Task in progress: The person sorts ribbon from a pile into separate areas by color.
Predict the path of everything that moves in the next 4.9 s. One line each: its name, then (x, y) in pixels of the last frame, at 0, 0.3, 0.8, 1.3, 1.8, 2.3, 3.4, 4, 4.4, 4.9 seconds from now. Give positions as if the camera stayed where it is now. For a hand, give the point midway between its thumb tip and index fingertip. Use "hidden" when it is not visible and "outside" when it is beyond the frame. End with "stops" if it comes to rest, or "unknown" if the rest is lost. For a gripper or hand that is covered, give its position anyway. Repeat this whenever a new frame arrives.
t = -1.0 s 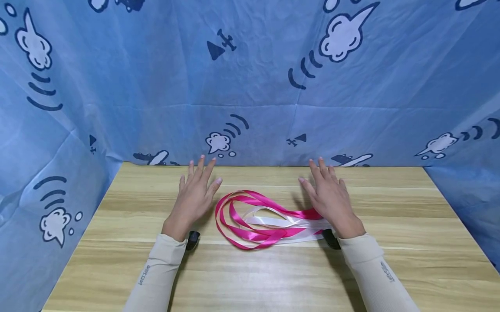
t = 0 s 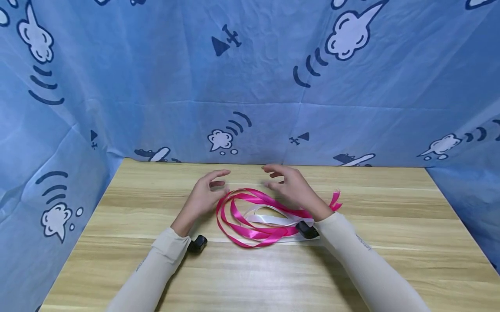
pink satin ribbon: (234, 192) (234, 192) (236, 193) (236, 193) (239, 193) (242, 190) (248, 179) (252, 175) (254, 173) (257, 169)
left hand: (237, 181) (240, 184) (241, 189) (241, 193) (241, 194) (243, 192) (244, 180) (243, 175) (243, 173) (240, 169)
right hand: (272, 177) (261, 182) (253, 189) (254, 192) (256, 191) (258, 188) (268, 175) (278, 170) (282, 168) (293, 164)

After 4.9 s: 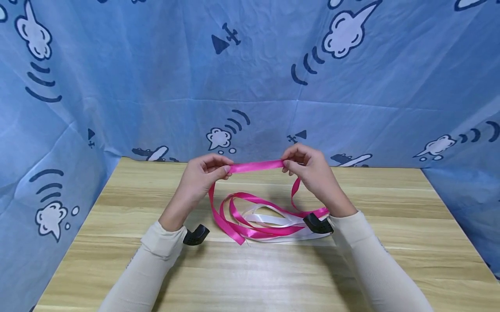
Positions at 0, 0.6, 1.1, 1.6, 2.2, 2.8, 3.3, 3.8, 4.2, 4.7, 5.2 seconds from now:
pink satin ribbon: (256, 166) (258, 162) (261, 159) (264, 158) (266, 156) (268, 155) stops
left hand: (239, 166) (234, 162) (228, 159) (223, 157) (212, 153) (201, 151) (193, 149) (186, 149) (181, 151) (176, 151) (168, 149)
right hand: (291, 161) (301, 157) (312, 155) (321, 153) (337, 151) (351, 149) (361, 146) (370, 147) (377, 151) (384, 151) (387, 148)

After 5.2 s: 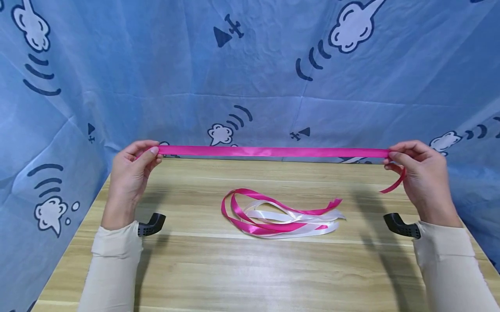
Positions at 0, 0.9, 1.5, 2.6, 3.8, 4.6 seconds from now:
left hand: (167, 145) (149, 145) (138, 148) (135, 152) (164, 152) (172, 158)
right hand: (395, 148) (407, 151) (418, 155) (428, 156) (399, 152) (382, 159)

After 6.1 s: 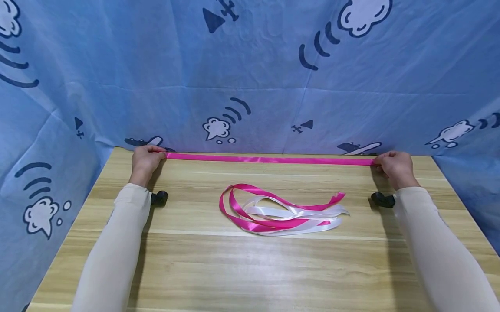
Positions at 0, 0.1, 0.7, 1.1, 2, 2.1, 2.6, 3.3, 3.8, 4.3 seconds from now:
pink satin ribbon: (222, 198) (222, 198) (222, 198) (222, 198) (222, 198) (222, 198) (222, 198) (222, 198) (231, 187) (238, 187)
left hand: (177, 152) (175, 152) (168, 150) (167, 142) (190, 147) (193, 150) (208, 162) (236, 184) (243, 188) (244, 190)
right hand: (383, 161) (383, 161) (395, 154) (393, 147) (354, 140) (348, 140) (314, 143) (269, 172) (252, 181) (246, 186)

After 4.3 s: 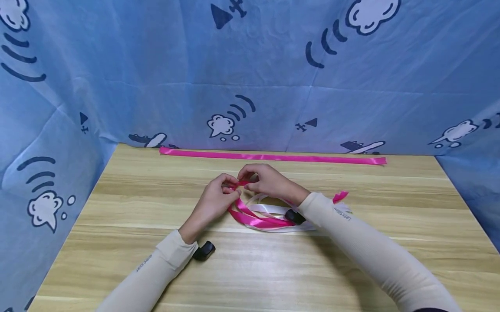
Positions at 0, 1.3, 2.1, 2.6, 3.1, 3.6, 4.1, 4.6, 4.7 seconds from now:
pink satin ribbon: (241, 185) (243, 187) (250, 181) (255, 174) (259, 171) (264, 166) (266, 161) (267, 159) (268, 158)
left hand: (248, 187) (247, 190) (250, 185) (248, 181) (243, 176) (237, 170) (229, 164) (220, 160) (217, 159)
right hand: (249, 183) (255, 183) (268, 173) (279, 166) (291, 162) (306, 158) (318, 155) (331, 150) (335, 150)

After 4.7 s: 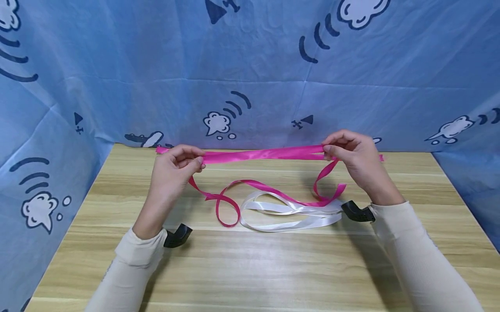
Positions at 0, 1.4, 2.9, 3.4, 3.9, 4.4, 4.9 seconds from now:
left hand: (212, 157) (184, 155) (154, 152) (146, 153) (141, 153) (147, 153) (161, 154)
right hand: (330, 146) (365, 142) (392, 147) (400, 147) (407, 148) (405, 149) (391, 153)

